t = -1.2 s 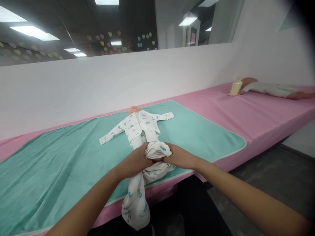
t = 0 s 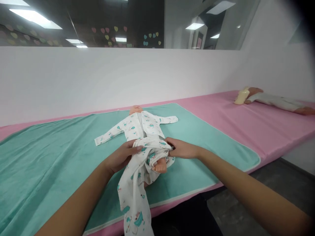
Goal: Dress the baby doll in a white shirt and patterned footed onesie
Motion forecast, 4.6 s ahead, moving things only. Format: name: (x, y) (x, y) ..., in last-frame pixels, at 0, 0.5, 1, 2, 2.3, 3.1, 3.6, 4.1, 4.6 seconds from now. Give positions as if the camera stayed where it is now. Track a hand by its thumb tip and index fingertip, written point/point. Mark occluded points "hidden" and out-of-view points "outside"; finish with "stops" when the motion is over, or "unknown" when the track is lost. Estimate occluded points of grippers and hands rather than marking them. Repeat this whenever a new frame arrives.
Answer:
white patterned baby pants: (140, 167) (142, 163) (149, 159) (144, 159) (143, 159) (145, 157) (145, 159) (148, 158) (144, 156)
left hand: (144, 147)/(150, 147) (141, 139)/(146, 140) (135, 136)/(144, 136) (138, 135)/(147, 135) (130, 134)/(139, 133) (136, 139)/(145, 139) (132, 135)/(142, 137) (144, 148)/(147, 140) (138, 140)/(139, 133)
right hand: (170, 156)/(164, 149) (143, 148)/(143, 148) (144, 139)/(138, 137) (147, 144)/(139, 142) (143, 144)/(137, 142) (144, 146)/(137, 143) (144, 160)/(138, 155) (143, 143)/(136, 140) (143, 148)/(138, 144)

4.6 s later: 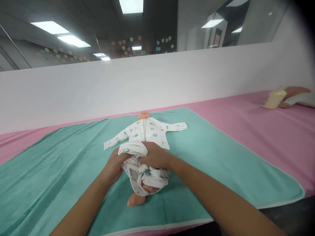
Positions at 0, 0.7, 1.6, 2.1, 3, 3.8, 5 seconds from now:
white patterned baby pants: (142, 168) (145, 170) (142, 198) (138, 197) (145, 182) (148, 173) (148, 173)
baby doll in white bodysuit: (147, 137) (147, 137) (146, 145) (146, 145) (145, 144) (146, 141) (146, 141)
white patterned baby shirt: (147, 130) (147, 130) (147, 130) (147, 130) (147, 130) (145, 131) (141, 134)
right hand: (141, 159)/(136, 155) (144, 155)/(143, 152) (138, 191)/(131, 178) (141, 185)/(133, 175) (147, 174)/(129, 165) (151, 141)/(151, 132) (170, 131)/(169, 129)

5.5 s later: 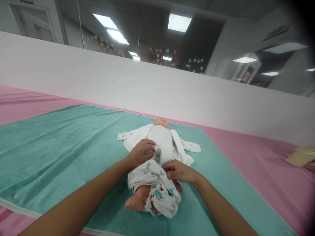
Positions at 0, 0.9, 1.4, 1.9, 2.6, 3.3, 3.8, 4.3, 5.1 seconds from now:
white patterned baby pants: (156, 185) (156, 185) (158, 181) (163, 175) (159, 172) (160, 174) (160, 171) (158, 169) (162, 164)
left hand: (153, 153)/(155, 153) (157, 157)/(158, 158) (158, 161)/(159, 165) (159, 161)/(166, 151) (148, 149)/(149, 147) (149, 147)/(150, 147) (143, 143)/(143, 142) (155, 141)/(153, 136) (152, 133)/(149, 136)
right hand: (165, 177)/(163, 179) (175, 185)/(178, 179) (174, 167)/(178, 168) (174, 151)/(177, 155) (176, 155)/(174, 153) (173, 153)/(176, 156) (178, 153)/(177, 148) (175, 153)/(168, 141) (170, 136)/(173, 140)

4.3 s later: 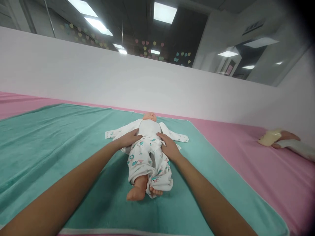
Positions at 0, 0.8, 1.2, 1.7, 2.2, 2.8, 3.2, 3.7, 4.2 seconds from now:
white patterned baby pants: (149, 163) (152, 157) (152, 157) (153, 154) (150, 154) (152, 157) (153, 160) (153, 152) (154, 152)
left hand: (144, 136)/(142, 131) (140, 128)/(138, 132) (142, 128)/(145, 134) (141, 126)/(143, 129) (141, 133)/(143, 134) (145, 137)/(148, 134) (143, 138)/(145, 134) (141, 136)/(145, 131) (145, 139)/(149, 136)
right hand: (164, 146)/(157, 135) (159, 130)/(162, 133) (159, 130)/(161, 137) (159, 129)/(162, 136) (160, 132)/(158, 136) (160, 142)/(156, 136) (161, 140)/(157, 135) (163, 142)/(158, 135) (163, 144)/(158, 136)

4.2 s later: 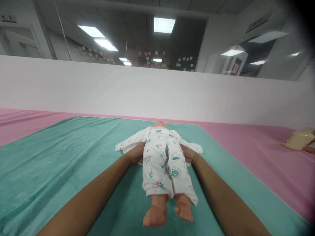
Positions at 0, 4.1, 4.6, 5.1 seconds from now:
white patterned baby pants: (165, 163) hidden (165, 174) (163, 172)

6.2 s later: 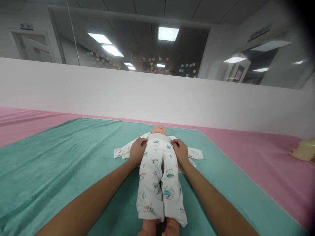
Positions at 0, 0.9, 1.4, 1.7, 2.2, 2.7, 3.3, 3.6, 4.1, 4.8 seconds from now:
white patterned baby pants: (160, 177) (161, 175) (164, 175) (163, 175) (161, 175) (162, 176) (163, 173) (161, 171) (162, 172) (163, 175)
left hand: (145, 143)/(148, 142) (157, 139)/(152, 140) (155, 133)/(155, 133) (155, 135)/(154, 134) (143, 159)/(148, 153) (150, 222)/(152, 217) (144, 204)/(145, 207) (145, 213)/(147, 211) (148, 222)/(156, 202) outside/(152, 221)
right hand: (175, 144)/(171, 143) (167, 140)/(170, 144) (168, 136)/(170, 140) (168, 136)/(169, 140) (177, 159)/(172, 151) (169, 211)/(173, 218) (156, 219)/(155, 214) (163, 216)/(155, 211) outside/(153, 219) outside

